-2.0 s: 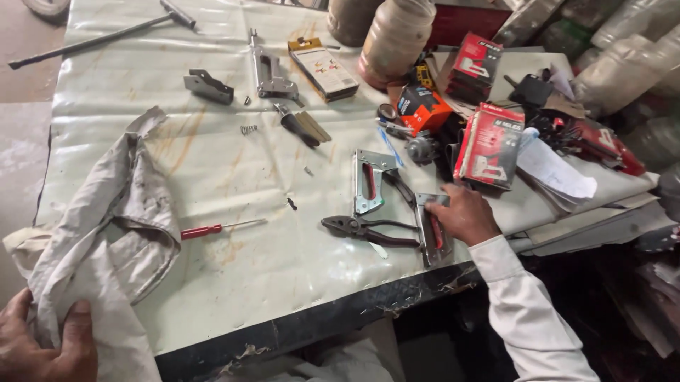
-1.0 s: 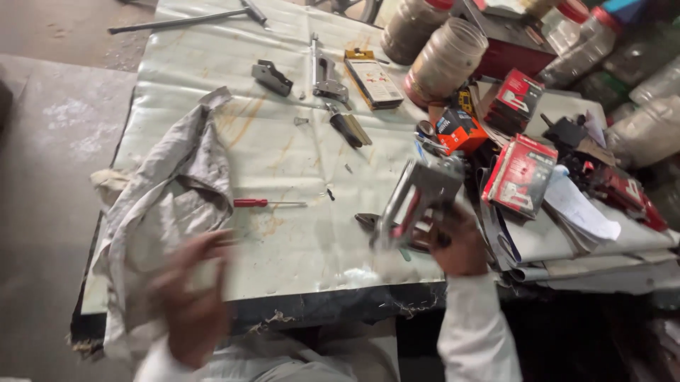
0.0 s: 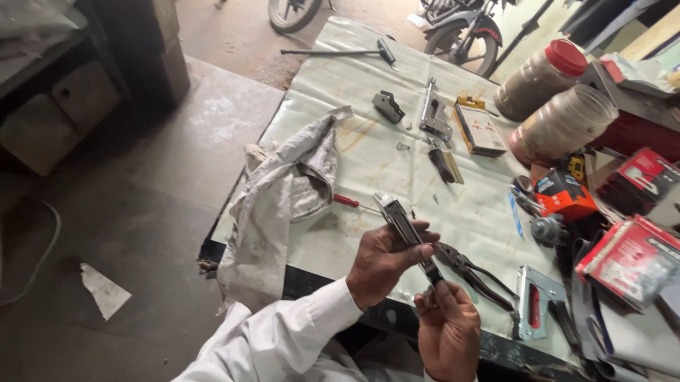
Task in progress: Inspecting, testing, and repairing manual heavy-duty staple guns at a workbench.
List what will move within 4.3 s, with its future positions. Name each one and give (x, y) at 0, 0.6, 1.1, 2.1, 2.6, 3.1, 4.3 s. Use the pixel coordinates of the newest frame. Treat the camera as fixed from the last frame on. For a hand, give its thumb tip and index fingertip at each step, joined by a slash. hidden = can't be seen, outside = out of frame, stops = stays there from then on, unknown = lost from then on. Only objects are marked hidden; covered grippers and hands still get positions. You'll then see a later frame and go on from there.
chrome staple gun with red grip and green dot: (406, 236) (391, 220) (389, 224) (372, 239) (388, 225) (399, 243) (410, 242)
left hand: (426, 249)/(426, 227) (409, 237)/(412, 205) (405, 242)/(412, 214) (380, 252)/(385, 217) (395, 252)/(408, 213) (408, 265)/(422, 237) (419, 247)/(428, 225)
right hand: (448, 286)/(440, 285) (463, 310)/(458, 311) (439, 320)/(434, 316) (438, 194)/(439, 188) (437, 232)/(442, 215) (416, 215)/(415, 202) (455, 284)/(453, 259)

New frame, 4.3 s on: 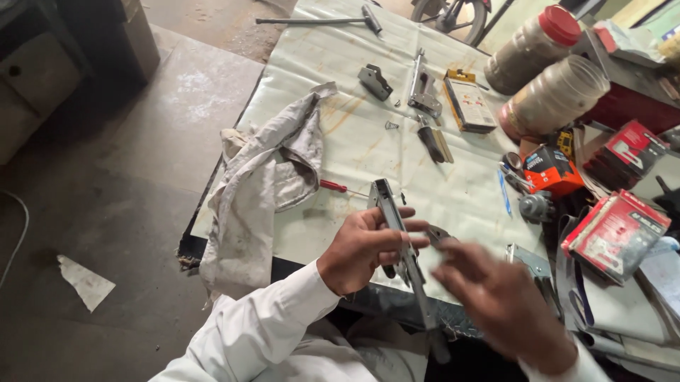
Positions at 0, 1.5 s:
chrome staple gun with red grip and green dot: (395, 231) (415, 238)
left hand: (405, 239)/(414, 214) (422, 242)/(429, 223)
right hand: (442, 275)/(439, 250) (430, 297)/(426, 268)

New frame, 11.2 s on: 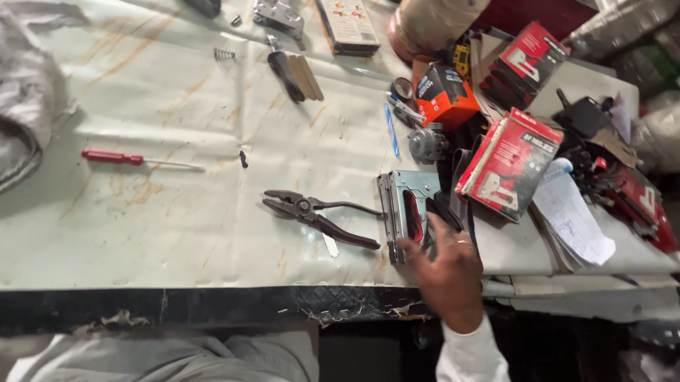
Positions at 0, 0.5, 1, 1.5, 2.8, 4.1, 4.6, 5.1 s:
chrome staple gun with red grip and green dot: (414, 210) (427, 210) (405, 208) (397, 227) stops
stained white cloth: (23, 111) (23, 111) outside outside outside stops
disassembled silver staple gun body: (278, 14) (278, 14) (278, 14) (278, 14) outside (225, 130) (184, 133) (101, 74)
right hand: (406, 236)/(434, 212) (412, 234)/(436, 217) (396, 238)/(424, 212) (282, 169)/(300, 147) (271, 129)/(291, 112) (225, 164)/(225, 134) (200, 191)/(173, 154) (202, 175)/(200, 151)

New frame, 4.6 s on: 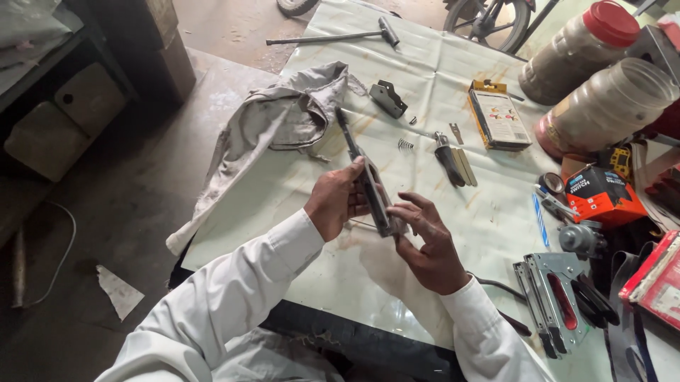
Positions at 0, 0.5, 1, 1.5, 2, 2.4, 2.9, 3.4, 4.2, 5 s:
chrome staple gun with red grip and green dot: (562, 297) (562, 297) (562, 297) (562, 297) (562, 297) (562, 297) (546, 279) (534, 265) (487, 381) (469, 346)
disassembled silver staple gun body: (372, 191) (334, 148) (317, 140) (321, 147) (328, 167) (352, 161) (345, 158) (364, 157) stops
black staple gun handle lever: (447, 161) (447, 161) (447, 161) (438, 186) (446, 176) stops
left hand: (358, 161)/(369, 179) (337, 146)/(341, 139) (321, 135)/(327, 138) (317, 139)/(324, 137) (336, 154)/(339, 152) (355, 149)/(356, 156) (273, 127)/(287, 125) (145, 275)/(151, 265) (254, 325)/(260, 326) (258, 320)/(262, 324)
right hand: (399, 239)/(390, 209) (397, 226)/(400, 208) (436, 198)/(449, 187) (451, 200)/(461, 196) (403, 163)/(398, 145) (485, 220)/(508, 201) unknown

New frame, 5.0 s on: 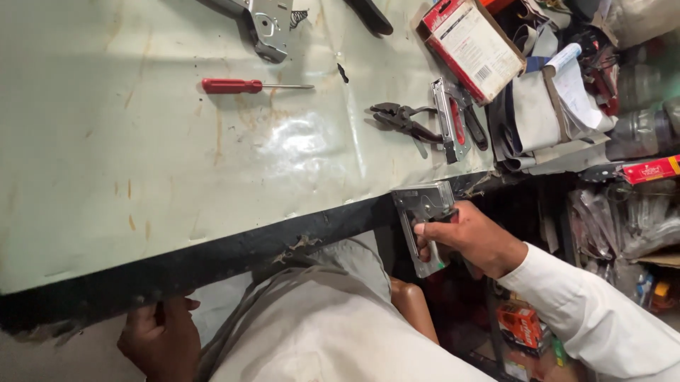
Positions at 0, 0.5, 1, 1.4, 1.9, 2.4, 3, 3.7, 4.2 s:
chrome staple gun with red grip and green dot: (425, 225) (424, 233) (430, 251) (428, 249) (423, 241) (414, 229) (424, 255) (418, 284) (406, 270)
left hand: (172, 286)/(179, 285) (173, 283)/(178, 283) (172, 277)/(178, 283) (183, 277)/(184, 280) (204, 278)/(201, 280) (206, 280)/(199, 290) (204, 283)/(201, 283) (230, 288)/(222, 283) (414, 290)/(405, 285)
right hand: (419, 232)/(421, 244) (427, 251)/(417, 243) (440, 274)/(421, 266) (436, 265)/(420, 262) (426, 254)/(420, 260) (411, 236)/(411, 251) (433, 279)/(416, 259) (433, 307)/(414, 291) (396, 285)/(384, 267)

